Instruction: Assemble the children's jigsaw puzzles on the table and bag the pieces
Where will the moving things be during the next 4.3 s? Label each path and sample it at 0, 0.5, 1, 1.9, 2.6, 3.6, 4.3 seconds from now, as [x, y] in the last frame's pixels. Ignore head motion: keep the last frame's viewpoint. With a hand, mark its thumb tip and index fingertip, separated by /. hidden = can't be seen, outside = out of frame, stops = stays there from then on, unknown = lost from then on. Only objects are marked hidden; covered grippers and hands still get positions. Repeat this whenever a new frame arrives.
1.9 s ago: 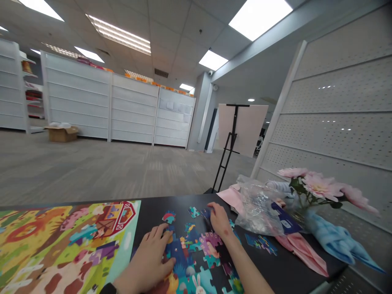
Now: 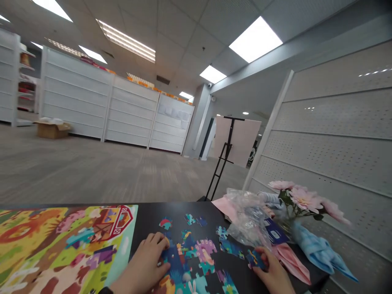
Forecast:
blue puzzle piece with yellow marks: [254, 258] [199, 232] [189, 236] stops
dark blue leafy puzzle piece: [237, 252] [237, 252] [237, 252] [243, 252] [205, 227] [202, 233] [202, 233]
blue and teal puzzle piece: [225, 246] [225, 246] [225, 246] [225, 246] hidden [232, 256] [230, 259]
right hand: [257, 267]/[255, 254] [201, 229]/[198, 228] [206, 226]/[203, 224] [243, 254]/[238, 243] [210, 230]/[207, 226] [239, 270]/[234, 258] [235, 260]/[233, 253]

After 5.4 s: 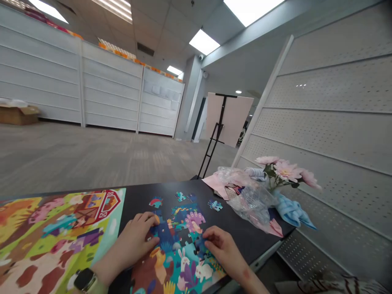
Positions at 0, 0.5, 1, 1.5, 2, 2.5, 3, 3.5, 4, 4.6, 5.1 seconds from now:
blue and teal puzzle piece: [203, 246] [209, 228] [208, 227] [207, 228] [204, 226] hidden hidden hidden hidden hidden hidden
blue puzzle piece with teal patch: hidden hidden hidden hidden hidden [155, 222] [142, 213] [135, 215] [132, 215] [155, 220] [176, 207]
left hand: [156, 238]/[159, 228] [155, 238]/[159, 228] [155, 239]/[158, 230] [155, 239]/[159, 229] [147, 215]/[151, 206] [150, 220]/[149, 216] [139, 217]/[142, 207] [129, 212]/[136, 208] [128, 212]/[133, 208] [150, 217]/[157, 211] [165, 267]/[168, 228]
right hand: [205, 241]/[204, 240] [210, 221]/[209, 220] [208, 226]/[205, 220] [209, 233]/[207, 225] [201, 231]/[204, 225] [168, 232]/[158, 216] [154, 241]/[153, 211] [152, 244]/[154, 217] [153, 244]/[154, 218] [163, 218]/[157, 211] [179, 202]/[175, 200]

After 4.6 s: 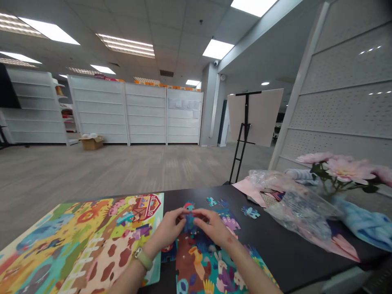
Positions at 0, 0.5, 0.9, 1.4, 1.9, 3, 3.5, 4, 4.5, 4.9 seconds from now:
dark blue and purple puzzle piece: [224, 203] hidden hidden hidden hidden [221, 197] [222, 195] [222, 196] [216, 197] hidden
blue puzzle piece with teal patch: [189, 220] [208, 211] [203, 214] [204, 216] [207, 218] hidden hidden hidden hidden hidden
purple puzzle piece: [143, 231] [143, 231] [143, 231] [143, 231] [143, 231] [143, 231] [143, 231] [145, 230] [159, 225] [184, 241]
left hand: [186, 219]/[190, 213] [203, 267]/[203, 232] [205, 267]/[203, 232] [204, 263]/[202, 232] [204, 266]/[201, 232] [187, 206]/[186, 202] [130, 213]/[129, 208] [137, 241]/[142, 227] [158, 224]/[162, 221] [188, 245]/[184, 236]
right hand: [196, 219]/[191, 213] [210, 206]/[206, 205] [201, 216]/[199, 210] [206, 212]/[201, 210] [220, 198]/[215, 195] [224, 198]/[220, 193] [222, 195]/[221, 191] [222, 197]/[221, 192] [216, 201]/[214, 196] [190, 246]/[186, 237]

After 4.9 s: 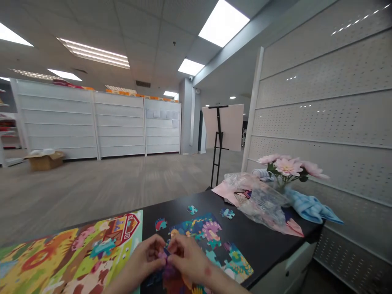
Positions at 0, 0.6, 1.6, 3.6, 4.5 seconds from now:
purple puzzle piece: [164, 256] [225, 242] [224, 241] stops
left hand: [168, 259]/[165, 251] [158, 262]/[168, 257] [152, 278]/[166, 244] [154, 223]/[159, 220] [153, 228]/[158, 223]
right hand: [171, 259]/[166, 251] [223, 233]/[221, 231] [225, 229]/[222, 233] [179, 253]/[178, 243] [178, 255]/[175, 246]

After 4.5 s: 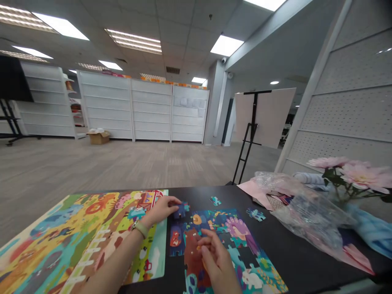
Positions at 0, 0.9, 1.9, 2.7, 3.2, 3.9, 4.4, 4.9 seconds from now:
light blue patterned puzzle piece: [257, 215] [257, 215] [257, 215] [273, 229] [271, 226] stops
teal puzzle piece: [137, 213] [137, 213] [145, 216] [152, 219] [151, 218] [152, 219] [159, 223] [243, 232]
dark blue puzzle piece: [179, 212] [176, 220] stops
dark blue puzzle piece: [250, 212] [250, 212] [250, 212] [250, 212] [246, 211] [186, 211] [187, 218] [187, 218]
left hand: [178, 209]/[182, 206] [175, 217]/[178, 216] [141, 221]/[151, 206] [149, 222]/[160, 210] [148, 222]/[160, 209] [149, 223]/[160, 210] [164, 217]/[166, 214] [192, 268]/[205, 250]
right hand: [203, 243]/[199, 233] [201, 245]/[197, 238] [257, 258]/[249, 259] [270, 223]/[260, 213] [249, 209]/[252, 207] [191, 213]/[187, 211] [196, 203]/[192, 204] [242, 234]/[241, 228]

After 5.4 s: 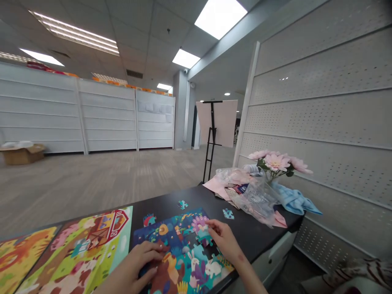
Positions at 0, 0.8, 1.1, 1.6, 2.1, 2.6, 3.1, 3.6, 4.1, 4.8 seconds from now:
light blue patterned puzzle piece: [228, 214] [228, 214] [228, 214] [228, 214] [228, 214] [228, 214] [228, 214] [228, 214] [226, 213] [221, 210]
teal puzzle piece: [205, 230] [208, 231] [216, 224] [213, 227] [209, 244] [209, 247] [208, 247] [206, 244] stops
left hand: [154, 269]/[165, 262] [155, 267]/[167, 263] [154, 267]/[166, 262] [154, 267]/[165, 262] [153, 268]/[165, 264] [153, 267]/[165, 264] [153, 268]/[165, 265] [152, 269]/[164, 266] [152, 271]/[164, 266] [127, 232]/[134, 232]
right hand: [208, 228]/[204, 224] [208, 228]/[208, 229] [215, 223]/[215, 213] [214, 223]/[221, 227] [210, 238]/[210, 239] [213, 245]/[207, 240] [214, 247]/[207, 245] [229, 227]/[228, 229] [227, 218]/[224, 209] [225, 209]/[222, 208]

